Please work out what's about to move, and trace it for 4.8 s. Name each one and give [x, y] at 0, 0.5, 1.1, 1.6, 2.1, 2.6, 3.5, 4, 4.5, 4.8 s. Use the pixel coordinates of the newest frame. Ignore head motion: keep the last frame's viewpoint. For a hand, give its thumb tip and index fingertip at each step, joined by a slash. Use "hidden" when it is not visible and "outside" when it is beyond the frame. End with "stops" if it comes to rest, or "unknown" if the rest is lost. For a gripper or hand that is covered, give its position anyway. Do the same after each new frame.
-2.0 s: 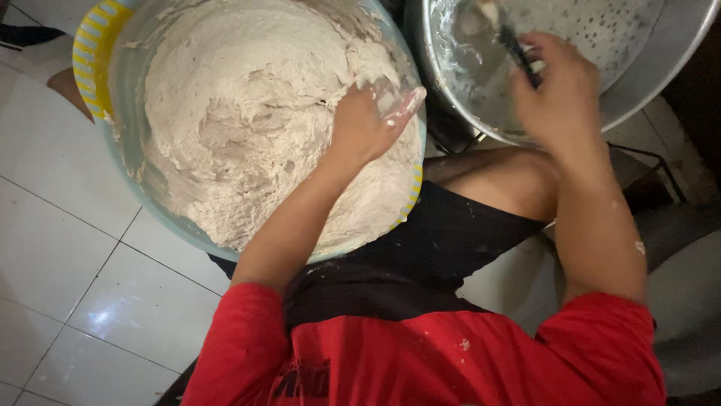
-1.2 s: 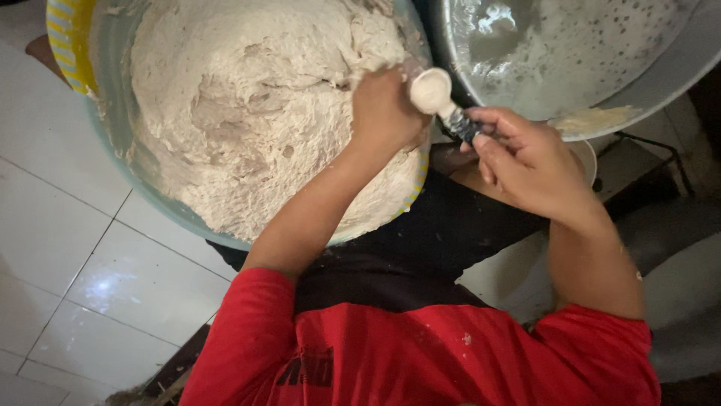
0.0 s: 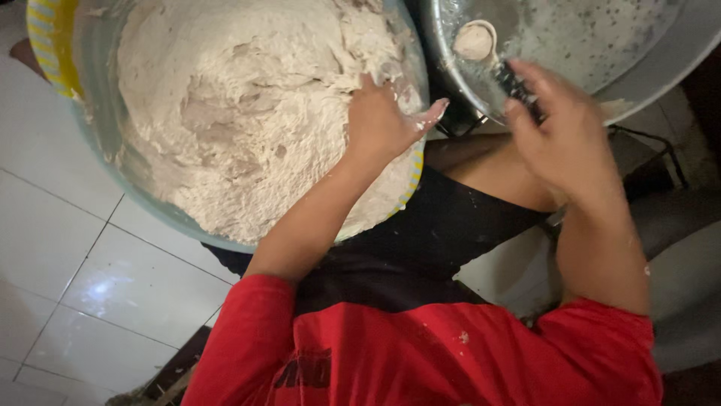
white scoop with black handle: [501, 70] [451, 109] [502, 69] [449, 115] [474, 76] [540, 23] [462, 101] [465, 101] [481, 90] [523, 53]
left hand: [436, 107]/[396, 86] [434, 104]/[412, 87] [440, 106]/[409, 88] [434, 109]/[412, 94] [392, 39]/[339, 23] [411, 74]/[400, 69] [417, 93]/[388, 76] [432, 93]/[413, 85] [429, 100]/[397, 77] [427, 93]/[408, 88]
right hand: [512, 104]/[518, 67] [475, 141]/[471, 105] [515, 101]/[517, 62] [471, 145]/[467, 110] [491, 105]/[475, 72] [542, 60]/[553, 32] [485, 128]/[472, 98] [486, 130]/[482, 97] [498, 125]/[491, 86] [527, 78]/[538, 46]

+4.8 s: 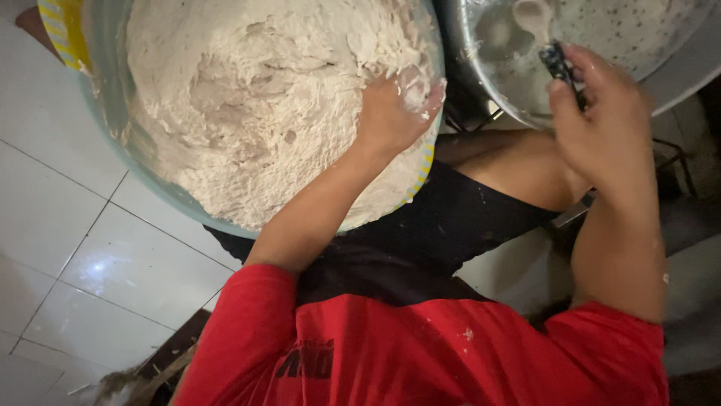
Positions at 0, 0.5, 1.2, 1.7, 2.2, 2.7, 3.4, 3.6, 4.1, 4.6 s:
white scoop with black handle: [549, 50] [457, 119] [500, 88] [458, 114] [535, 0] [478, 85] [542, 46] [471, 99] [506, 75] [464, 105]
left hand: [444, 86]/[425, 80] [443, 109]/[429, 91] [437, 89]/[419, 84] [410, 87]/[379, 54] [431, 82]/[394, 68] [450, 80]/[432, 59] [440, 74]/[423, 58] [449, 90]/[427, 67] [443, 86]/[408, 57] [448, 93]/[429, 78]
right hand: [551, 76]/[565, 43] [476, 146]/[462, 118] [514, 122]/[513, 83] [478, 137]/[463, 110] [533, 28]/outside [494, 122]/[492, 81] [553, 83]/[555, 47] [492, 132]/[493, 87] [520, 116]/[519, 69] [483, 137]/[483, 98]

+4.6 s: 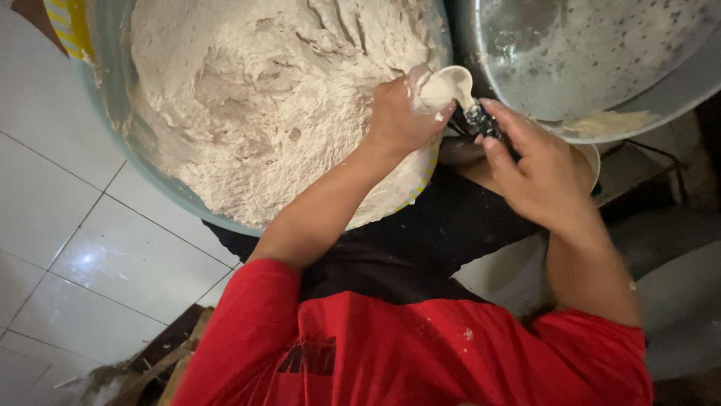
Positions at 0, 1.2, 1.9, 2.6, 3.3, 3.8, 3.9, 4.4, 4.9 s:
white scoop with black handle: [472, 111] [452, 132] [584, 19] [491, 100] [459, 115] [557, 56] [549, 66] [474, 114] [510, 93]
left hand: [455, 98]/[437, 82] [429, 116]/[416, 98] [446, 85]/[423, 77] [446, 88]/[425, 61] [445, 95]/[435, 82] [446, 81]/[427, 66] [443, 83]/[425, 80] [440, 103]/[429, 57] [446, 84]/[421, 77]
right hand: [490, 143]/[491, 104] [474, 160]/[455, 132] [577, 65]/[595, 35] [512, 135]/[503, 108] [478, 144]/[474, 106] [564, 87]/[572, 48] [558, 109]/[558, 64] [493, 148]/[483, 109] [523, 126]/[524, 82]

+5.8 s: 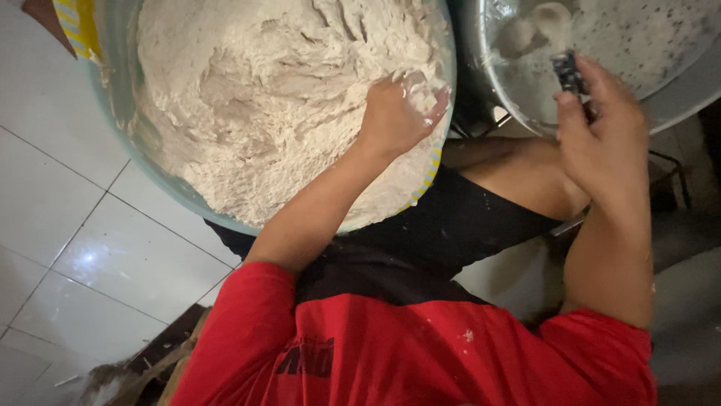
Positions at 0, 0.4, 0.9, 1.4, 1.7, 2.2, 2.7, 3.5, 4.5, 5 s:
white scoop with black handle: [563, 61] [462, 125] [534, 81] [465, 124] [450, 132] [556, 16] [492, 116] [562, 62] [554, 75] [461, 138]
left hand: [443, 91]/[427, 87] [446, 112]/[433, 99] [443, 103]/[421, 98] [448, 115]/[432, 94] [434, 117]/[433, 96] [408, 51]/[367, 58] [455, 105]/[439, 72] [456, 83]/[436, 82] [458, 94]/[437, 81] [462, 100]/[441, 98]
right hand: [563, 95]/[572, 62] [478, 155]/[475, 116] [543, 114]/[544, 76] [485, 158]/[482, 122] [468, 161]/[455, 133] [553, 56]/[581, 10] [514, 147]/[514, 122] [572, 91]/[581, 62] [561, 106]/[567, 66] [483, 169]/[467, 136]

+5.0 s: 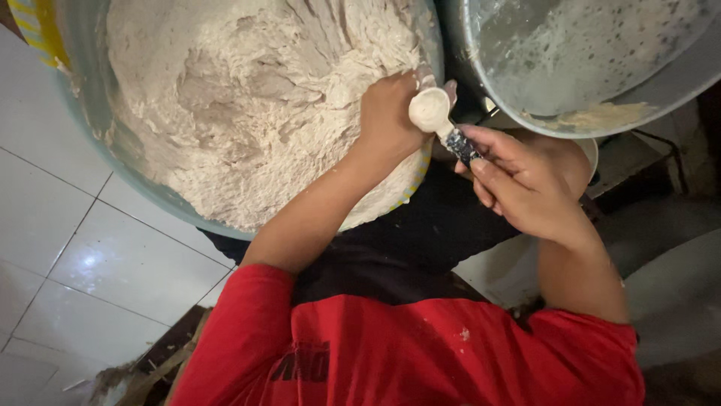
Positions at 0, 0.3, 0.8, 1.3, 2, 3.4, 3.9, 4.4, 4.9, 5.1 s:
white scoop with black handle: [451, 135] [524, 81] [453, 130] [550, 37] [474, 106] [469, 89] [538, 46] [470, 114] [496, 92] [537, 60]
left hand: [451, 95]/[429, 93] [447, 106]/[421, 89] [441, 114]/[429, 99] [398, 189]/[364, 112] [408, 36]/[357, 29] [382, 29]/[347, 12] [403, 79]/[394, 75] [437, 102]/[421, 85] [423, 86]/[397, 80] [427, 89]/[405, 87]
right hand: [474, 167]/[457, 132] [534, 124]/[540, 76] [473, 160]/[464, 123] [552, 74]/[568, 33] [465, 120]/[480, 80] [460, 116]/[484, 77] [539, 72]/[557, 38] [487, 145]/[487, 109] [513, 125]/[511, 87] [552, 87]/[560, 58]

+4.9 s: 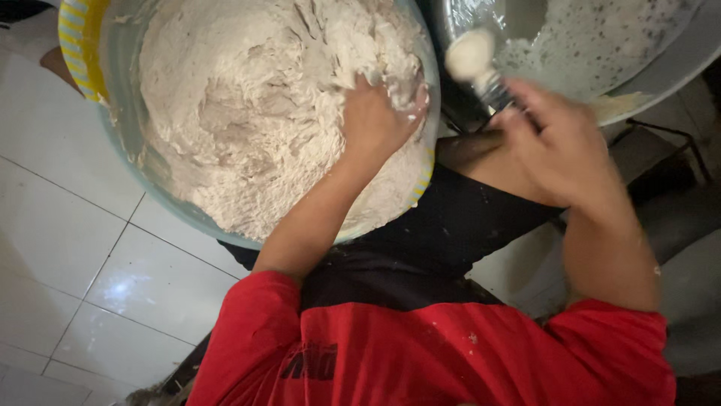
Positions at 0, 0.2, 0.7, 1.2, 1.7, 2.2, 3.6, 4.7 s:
white scoop with black handle: [491, 87] [528, 54] [448, 130] [467, 110] [435, 124] [433, 128] [452, 122] [510, 82]
left hand: [425, 89]/[400, 85] [428, 91]/[407, 91] [437, 119]/[428, 98] [402, 115]/[380, 110] [409, 119]/[393, 100] [344, 99]/[353, 81] [437, 113]/[430, 85] [437, 110]/[406, 83]
right hand: [510, 117]/[506, 82] [544, 77]/[549, 50] [470, 153]/[456, 125] [489, 139]/[470, 108] [452, 150]/[449, 113] [460, 148]/[440, 123] [476, 153]/[465, 126] [524, 118]/[523, 72]

